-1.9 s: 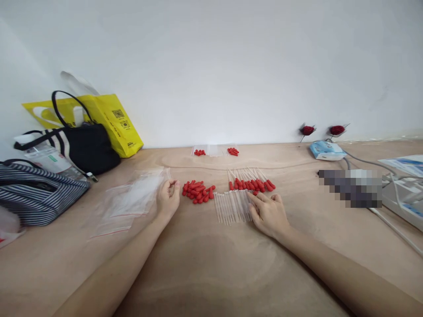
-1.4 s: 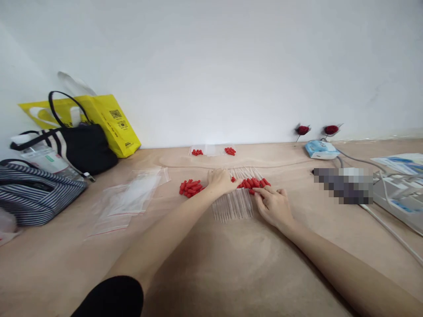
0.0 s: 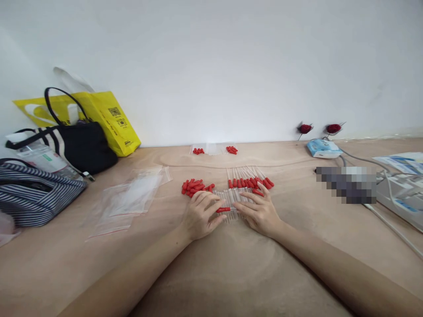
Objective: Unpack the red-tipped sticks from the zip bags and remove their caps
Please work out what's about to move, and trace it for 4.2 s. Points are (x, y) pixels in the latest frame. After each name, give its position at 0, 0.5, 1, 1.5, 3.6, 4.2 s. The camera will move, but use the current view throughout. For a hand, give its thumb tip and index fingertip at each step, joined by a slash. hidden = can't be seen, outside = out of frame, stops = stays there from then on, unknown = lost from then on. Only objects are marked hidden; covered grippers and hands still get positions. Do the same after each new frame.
red rubber cap: (223, 210) (224, 212) (217, 209) (185, 187) hidden hidden
clear glass tube: (234, 209) (233, 211) (237, 206) (248, 187) hidden hidden
red rubber cap: (230, 184) (230, 184) (230, 184) (230, 184) (226, 174) (225, 211)
clear glass tube: (229, 173) (229, 173) (229, 173) (229, 173) (227, 161) (236, 210)
left hand: (225, 215)/(225, 204) (225, 213)/(229, 212) (217, 211)/(224, 210) (187, 191)/(188, 183) (226, 177)/(223, 181) (222, 212)/(222, 214)
right hand: (242, 209)/(231, 207) (237, 213)/(229, 211) (245, 211)/(236, 208) (256, 193)/(251, 189) (259, 193)/(254, 192) (238, 212)/(233, 203)

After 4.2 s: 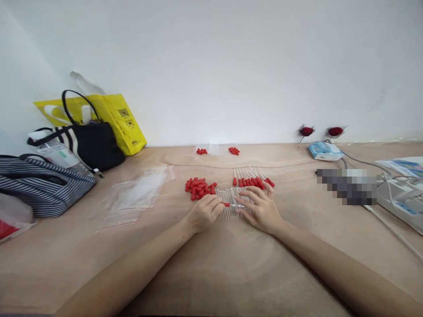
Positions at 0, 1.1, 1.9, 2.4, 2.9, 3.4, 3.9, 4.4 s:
red rubber cap: (225, 204) (226, 209) (211, 204) (204, 194) (204, 200) hidden hidden hidden
clear glass tube: (236, 206) (233, 208) (240, 205) (238, 186) (231, 199) (229, 201) hidden hidden
red rubber cap: hidden hidden hidden hidden hidden hidden (264, 184) (245, 198)
clear glass tube: hidden hidden hidden hidden hidden hidden (258, 173) (229, 199)
left hand: (223, 208)/(223, 210) (223, 210)/(225, 214) (212, 207)/(216, 209) (202, 196)/(207, 190) (210, 202)/(210, 200) (209, 204)/(210, 198) (212, 206)/(214, 202) (220, 204)/(224, 191)
right hand: (239, 209)/(234, 200) (239, 210)/(230, 211) (247, 209)/(238, 208) (248, 196)/(242, 191) (232, 200)/(228, 201) (229, 207)/(231, 200) (259, 181)/(262, 185) (249, 200)/(246, 198)

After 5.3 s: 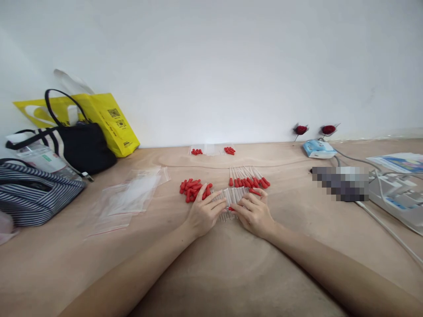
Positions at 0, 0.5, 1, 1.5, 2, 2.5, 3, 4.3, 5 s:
red rubber cap: (231, 209) (231, 212) (234, 213) (253, 194) (252, 195) stops
clear glass tube: (224, 208) (224, 212) (224, 213) (219, 184) (223, 195) (221, 202) hidden hidden hidden
red rubber cap: hidden hidden hidden hidden hidden (262, 183) (257, 181) (231, 213) (232, 215)
clear glass tube: hidden hidden hidden hidden hidden (256, 172) (254, 172) (224, 213) (224, 215)
left hand: (225, 208)/(229, 206) (224, 210)/(227, 212) (221, 210)/(224, 211) (218, 188)/(221, 192) (221, 196)/(222, 188) (221, 205)/(221, 197) (218, 212)/(222, 202) (223, 213)/(227, 211) (219, 213)/(224, 213)
right hand: (235, 209)/(232, 207) (235, 213)/(235, 212) (240, 213)/(237, 214) (254, 195)/(257, 197) (251, 193)/(256, 198) (257, 182)/(260, 184) (259, 179)/(261, 187) (233, 214)/(228, 210) (237, 217)/(232, 216)

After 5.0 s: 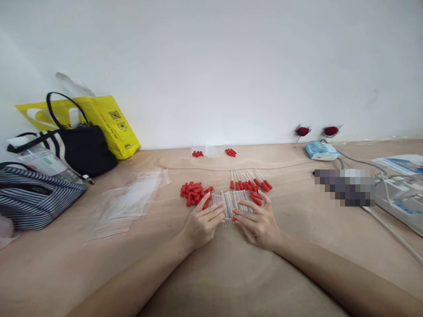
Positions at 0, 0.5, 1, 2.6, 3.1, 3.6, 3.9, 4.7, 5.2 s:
red rubber cap: (234, 219) (264, 193) (263, 193) hidden hidden hidden hidden hidden hidden
clear glass tube: (225, 219) (217, 195) (219, 201) (217, 211) hidden hidden hidden hidden hidden
red rubber cap: hidden hidden hidden (260, 184) (239, 196) (217, 206) (223, 213) (224, 218) (211, 212)
clear glass tube: hidden hidden hidden (252, 175) (228, 182) (232, 202) (231, 211) (231, 218) (239, 205)
left hand: (220, 217)/(226, 217) (218, 201)/(219, 201) (221, 200)/(219, 191) (214, 210)/(216, 210) (227, 203)/(229, 202) (221, 206)/(220, 206) (225, 214)/(225, 212) (221, 218)/(226, 221) (210, 213)/(215, 211)
right hand: (239, 221)/(234, 221) (261, 194)/(259, 192) (264, 195)/(263, 194) (259, 188)/(263, 193) (243, 202)/(244, 203) (241, 208)/(241, 198) (233, 213)/(230, 210) (238, 217)/(234, 218) (246, 208)/(242, 207)

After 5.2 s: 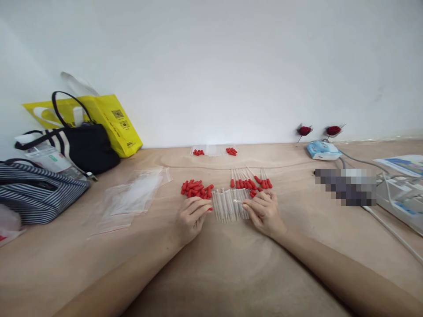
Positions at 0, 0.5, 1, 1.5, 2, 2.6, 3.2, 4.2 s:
red rubber cap: (210, 209) (179, 192) (179, 196) stops
red rubber cap: (258, 180) (258, 180) (258, 180) (258, 182) (256, 179) (236, 213) (232, 214) (262, 192)
clear glass tube: (251, 171) (251, 171) (251, 171) (250, 173) (248, 172) (226, 215) (224, 214) (206, 202)
left hand: (209, 211)/(215, 209) (180, 194)/(177, 188) (182, 192)/(180, 191) (175, 189)/(173, 187) (180, 190)/(176, 183) (228, 216)/(231, 208) (226, 213)/(230, 213) (211, 186)/(212, 187)
right hand: (245, 205)/(241, 205) (242, 197)/(238, 196) (229, 209)/(231, 201) (251, 181)/(256, 185) (256, 179)/(257, 184) (242, 214)/(241, 214) (237, 214)/(234, 213) (267, 190)/(267, 190)

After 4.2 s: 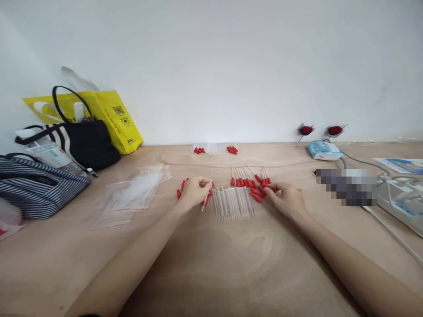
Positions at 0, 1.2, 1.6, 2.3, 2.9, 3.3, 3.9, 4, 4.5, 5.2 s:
clear glass tube: (206, 200) (216, 206) hidden hidden hidden hidden hidden hidden hidden hidden
red rubber cap: (268, 181) (269, 183) (272, 181) (232, 208) (229, 211) (230, 213) (268, 188) stops
clear glass tube: (265, 172) (266, 172) (271, 171) (223, 208) (222, 211) (222, 214) (184, 184) (176, 182) (182, 190) (214, 198)
left hand: (211, 184)/(212, 185) (216, 210)/(220, 208) (217, 210)/(220, 209) (223, 208)/(228, 204) (220, 211)/(225, 209) (220, 212)/(226, 211) (183, 186)/(187, 185) (178, 185)/(181, 184) (187, 188)/(187, 186) (215, 194)/(216, 195)
right hand: (267, 188)/(267, 189) (270, 180)/(273, 187) (274, 178)/(275, 187) (239, 207)/(242, 211) (235, 210)/(229, 209) (236, 213)/(231, 215) (258, 192)/(262, 190) (260, 192)/(264, 194) (259, 195)/(266, 198) (267, 187)/(273, 195)

